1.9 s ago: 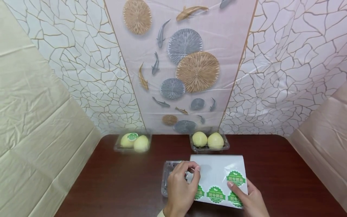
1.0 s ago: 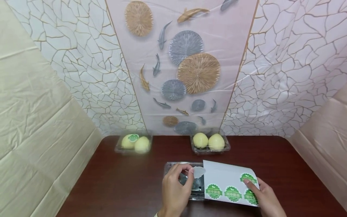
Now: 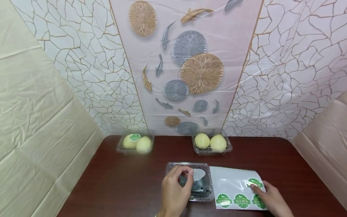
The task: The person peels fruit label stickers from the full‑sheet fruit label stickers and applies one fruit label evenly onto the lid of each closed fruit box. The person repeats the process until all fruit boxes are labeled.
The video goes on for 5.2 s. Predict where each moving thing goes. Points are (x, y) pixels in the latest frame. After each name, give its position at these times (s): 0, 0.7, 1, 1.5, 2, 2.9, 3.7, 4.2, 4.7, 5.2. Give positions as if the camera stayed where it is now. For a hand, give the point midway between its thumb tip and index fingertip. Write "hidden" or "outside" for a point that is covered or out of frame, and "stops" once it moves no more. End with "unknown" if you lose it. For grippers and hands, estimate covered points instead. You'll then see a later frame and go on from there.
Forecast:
round green fruit label: (198, 175) (197, 177) (195, 176) (198, 177) (201, 184) (207, 178) (206, 176) (201, 180) stops
left hand: (195, 170) (194, 172) (193, 172) (196, 174) (201, 180) (207, 183) (200, 176) (199, 171) (195, 175) (196, 175)
right hand: (256, 182) (255, 186) (246, 178) (218, 183) (206, 184) (208, 182) (213, 182) (209, 187) stops

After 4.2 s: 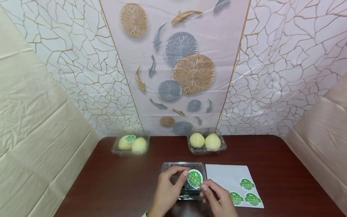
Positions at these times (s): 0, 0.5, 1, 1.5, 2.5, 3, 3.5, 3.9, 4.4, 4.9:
round green fruit label: (195, 178) (193, 179) (193, 180) (193, 180) (187, 176) (189, 179) (189, 179) (188, 178) (186, 177) (185, 175)
left hand: (192, 170) (189, 173) (190, 174) (189, 175) (183, 175) (184, 177) unknown
right hand: (203, 184) (202, 186) (202, 185) (203, 185) (203, 179) (199, 180) (199, 180) (199, 179) (197, 179) (194, 177)

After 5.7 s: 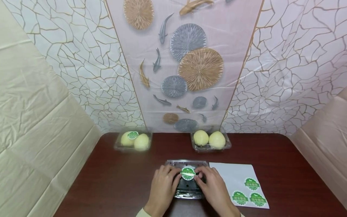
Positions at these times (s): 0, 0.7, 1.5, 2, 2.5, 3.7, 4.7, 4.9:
left hand: (185, 172) (185, 171) (184, 163) (183, 161) (174, 161) (192, 184) (173, 174) (172, 175)
right hand: (198, 175) (198, 175) (198, 163) (199, 162) (209, 164) (192, 177) (212, 169) (213, 172)

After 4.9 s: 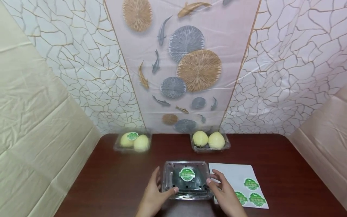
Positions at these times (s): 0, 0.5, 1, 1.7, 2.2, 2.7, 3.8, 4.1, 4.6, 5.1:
round green fruit label: (187, 174) (187, 174) (187, 175) (187, 173) (185, 172) (182, 170) (176, 165) (176, 164) (175, 162) (174, 159)
clear box of dark avocados: (187, 180) (187, 180) (187, 180) (187, 179) (185, 177) (183, 175) (177, 170) (176, 169) (175, 167) (174, 165)
left hand: (171, 176) (171, 182) (172, 184) (173, 188) (173, 185) (171, 181) (165, 175) (165, 174) (164, 172) (163, 170)
right hand: (212, 172) (210, 175) (209, 176) (209, 176) (204, 176) (201, 174) (193, 168) (193, 167) (193, 165) (191, 163)

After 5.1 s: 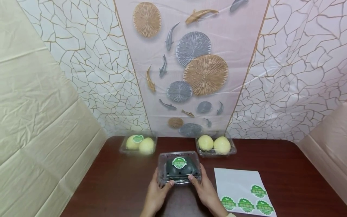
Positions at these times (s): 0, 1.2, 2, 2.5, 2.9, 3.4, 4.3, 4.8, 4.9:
round green fruit label: (179, 163) (176, 156) (175, 151) (175, 150) (175, 148) (175, 146) (175, 141) stops
clear box of dark avocados: (179, 168) (177, 162) (176, 157) (175, 154) (175, 153) (175, 151) (175, 147) stops
left hand: (168, 173) (167, 167) (167, 162) (167, 160) (166, 159) (166, 157) (166, 153) stops
right hand: (197, 167) (197, 166) (195, 163) (194, 161) (194, 160) (194, 157) (193, 153) stops

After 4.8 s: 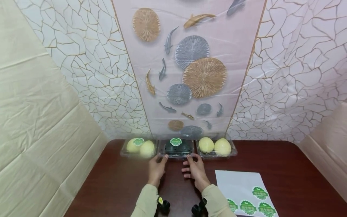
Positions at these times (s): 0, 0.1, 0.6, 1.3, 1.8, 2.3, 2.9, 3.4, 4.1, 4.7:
clear box of two yellow pears: (216, 147) (216, 147) (216, 147) (216, 147) (216, 147) (215, 147) (215, 148) (216, 151) (216, 155) (217, 158)
left hand: (167, 153) (167, 153) (167, 154) (189, 162) (201, 157) (203, 154) (204, 155) (206, 159) (204, 164) (202, 166)
right hand: (194, 153) (194, 153) (192, 160) (219, 144) (230, 135) (231, 135) (231, 135) (233, 138) (234, 143) (234, 148)

